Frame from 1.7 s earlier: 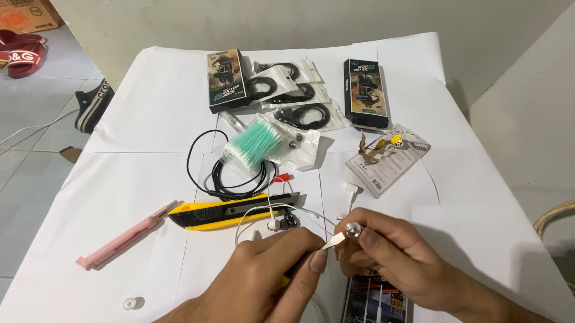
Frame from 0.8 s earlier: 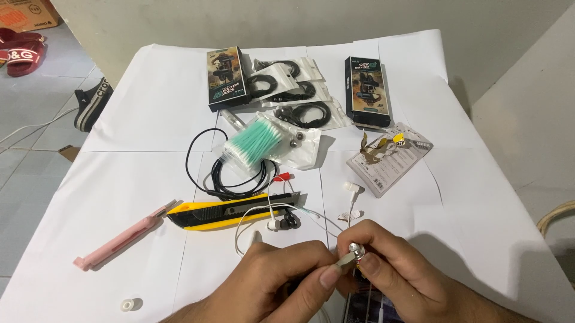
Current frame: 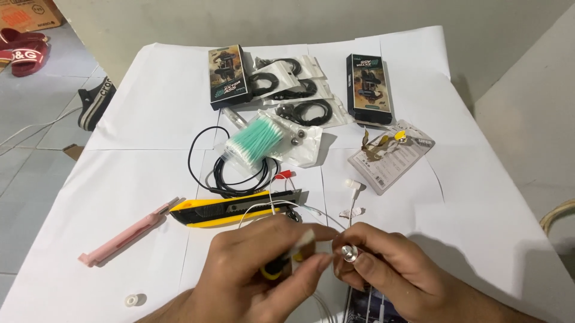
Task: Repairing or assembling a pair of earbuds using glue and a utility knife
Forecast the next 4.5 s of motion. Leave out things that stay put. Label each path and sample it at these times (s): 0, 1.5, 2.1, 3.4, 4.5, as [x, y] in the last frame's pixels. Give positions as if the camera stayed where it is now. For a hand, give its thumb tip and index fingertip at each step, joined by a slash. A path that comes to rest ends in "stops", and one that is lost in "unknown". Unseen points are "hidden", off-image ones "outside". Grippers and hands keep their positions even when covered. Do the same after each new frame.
small yellow glue tube: [350, 255] [349, 287] [349, 272] [339, 265] [355, 253]
yellow-handled screwdriver: [281, 262] [325, 286] [325, 271] hidden hidden
left hand: [322, 268]/[329, 237] [330, 284]/[331, 279] [320, 270]/[325, 267] [314, 259]/[321, 263] [229, 156]/[235, 137]
right hand: [358, 261]/[335, 262] [347, 299]/[336, 307] [334, 286]/[321, 279] [333, 271]/[333, 267] [332, 270]/[335, 249]

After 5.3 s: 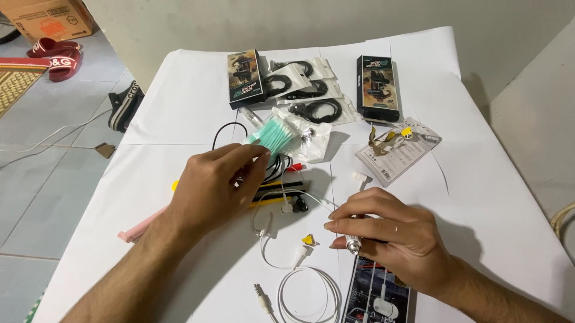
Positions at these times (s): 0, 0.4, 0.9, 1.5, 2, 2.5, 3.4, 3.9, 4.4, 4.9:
small yellow glue tube: [355, 242] [366, 201] [373, 196] [398, 173] [395, 163] [380, 171] [384, 152] [411, 153] [434, 137] [491, 131]
red glue cap: [295, 168] [295, 168] [295, 168] [295, 168] [303, 167] [314, 161] [359, 229] stops
left hand: [262, 162]/[265, 154] [272, 217]/[284, 211] [279, 200]/[282, 196] [285, 173]/[282, 166] [312, 164]/[312, 151] [309, 164]/[311, 160] [312, 151]/[309, 159] [292, 214]/[280, 215] [233, 107]/[225, 160] [276, 137]/[263, 176]
right hand: [346, 245]/[334, 231] [351, 211]/[345, 190] [359, 204]/[359, 182] [387, 176]/[381, 159] [387, 167]/[392, 148] [372, 178]/[372, 162] [383, 163]/[381, 153] [401, 154]/[408, 147] [430, 146]/[425, 145] [496, 132]/[479, 128]

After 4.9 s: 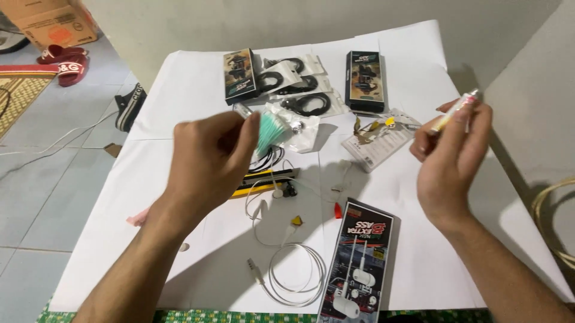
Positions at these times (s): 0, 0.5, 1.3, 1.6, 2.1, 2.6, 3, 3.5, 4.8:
small yellow glue tube: [454, 112] [412, 119] [379, 140] [366, 151] [356, 157] [345, 174] [340, 176] [347, 181] [343, 186]
white glue nozzle: [288, 233] [288, 233] [288, 221] [287, 217] [307, 179] [316, 172] [318, 173] [320, 174] [318, 179]
left hand: [258, 121]/[247, 157] [267, 121]/[259, 142] [283, 230]/[294, 225] [287, 222]/[294, 217] [301, 195]/[309, 175] [310, 178]/[310, 162] [314, 176]/[315, 173] [314, 181]/[315, 174] [323, 171]/[313, 191]
right hand: [458, 113]/[444, 110] [402, 123]/[404, 126] [367, 142]/[371, 149] [357, 151]/[362, 158] [351, 159]/[351, 158] [344, 177]/[335, 168] [347, 179]/[336, 168] [338, 191]/[330, 177] [337, 194]/[332, 184]

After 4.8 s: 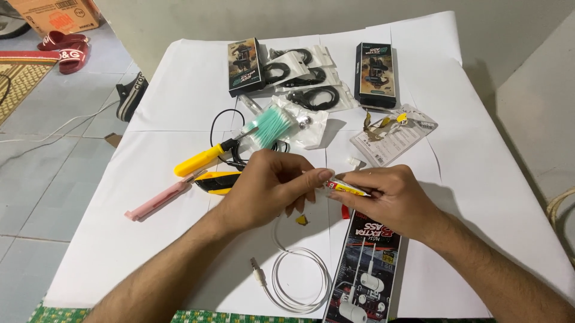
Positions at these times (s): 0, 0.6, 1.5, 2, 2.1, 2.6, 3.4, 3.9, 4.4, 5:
small yellow glue tube: [348, 188] [352, 190] [351, 191] [355, 187] [353, 190] [356, 187] [353, 189] [351, 185] [358, 187] [363, 177]
left hand: [328, 174]/[317, 194] [325, 190]/[331, 181] [325, 194]/[328, 184] [333, 205]/[328, 133] [325, 179]/[318, 195] [326, 194]/[327, 188] [327, 176]/[318, 213] [328, 179]/[327, 194] [327, 182]/[324, 205] [334, 184]/[325, 168]
right hand: [341, 197]/[336, 186] [346, 202]/[334, 187] [344, 204]/[333, 183] [346, 199]/[335, 185] [343, 205]/[335, 190] [348, 194]/[334, 194] [336, 193]/[332, 204] [348, 180]/[328, 195] [345, 182]/[324, 187] [349, 171]/[330, 191]

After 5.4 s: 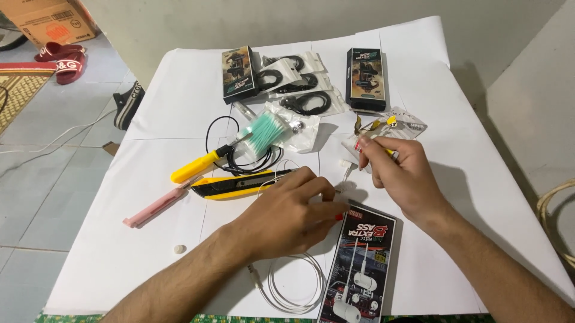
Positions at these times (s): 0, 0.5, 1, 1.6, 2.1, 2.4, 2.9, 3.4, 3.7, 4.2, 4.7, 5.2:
small yellow glue tube: [377, 150] [370, 155] [369, 160] [358, 173] [359, 178] [358, 175] [358, 175] [356, 176] [357, 176] [355, 175] [347, 181] [345, 183]
red glue cap: [339, 216] [342, 221] [310, 164] [321, 177] [321, 182] [316, 180] [319, 180] [320, 182] [321, 181] [321, 181] [319, 182] [318, 188]
white glue nozzle: [349, 144] [342, 150] [340, 161] [332, 177] [332, 182] [332, 179] [332, 180] [331, 181] [332, 181] [331, 180] [329, 183] [327, 187]
left hand: [332, 217]/[338, 210] [337, 222]/[342, 212] [304, 169]/[304, 162] [314, 179]/[319, 172] [320, 191]/[319, 181] [327, 188]/[324, 153] [319, 186]/[324, 183] [316, 179]/[316, 203] [318, 180]/[318, 168] [319, 183]/[320, 197] [314, 179]/[315, 206] [324, 189]/[327, 185]
right hand: [365, 140]/[361, 168] [356, 148]/[356, 177] [355, 152]/[357, 181] [341, 167]/[348, 199] [343, 171]/[337, 201] [344, 168]/[337, 194] [346, 170]/[338, 192] [344, 172]/[332, 191] [344, 171]/[335, 191] [347, 169]/[346, 197] [346, 166]/[334, 183] [346, 170]/[341, 197]

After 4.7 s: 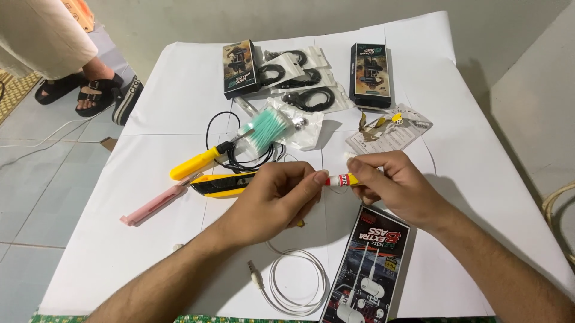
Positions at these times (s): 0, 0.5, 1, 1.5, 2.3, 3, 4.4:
small yellow glue tube: [354, 179] [353, 182] [370, 152] [406, 148] [396, 144] stops
red glue cap: [326, 181] [325, 188] [338, 148] [390, 131] stops
white glue nozzle: [334, 181] [333, 186] [351, 150] [395, 138] hidden hidden [394, 142]
white wired earbuds: [349, 157] [349, 157] [349, 157] [349, 157] [352, 158] [392, 120] [342, 165]
yellow and black utility knife: [228, 185] [228, 185] [228, 185] [228, 185] [228, 185] [228, 185] [292, 182]
left hand: [320, 178]/[320, 205] [330, 188]/[333, 184] [295, 153]/[293, 141] [290, 158]/[276, 161] [279, 149]/[274, 148] [282, 143]/[268, 169] [302, 190]/[301, 179]
right hand: [353, 164]/[339, 182] [352, 168]/[346, 196] [368, 148]/[362, 163] [396, 147]/[416, 149] [356, 169]/[355, 152] [393, 125]/[403, 115] [348, 174]/[342, 161]

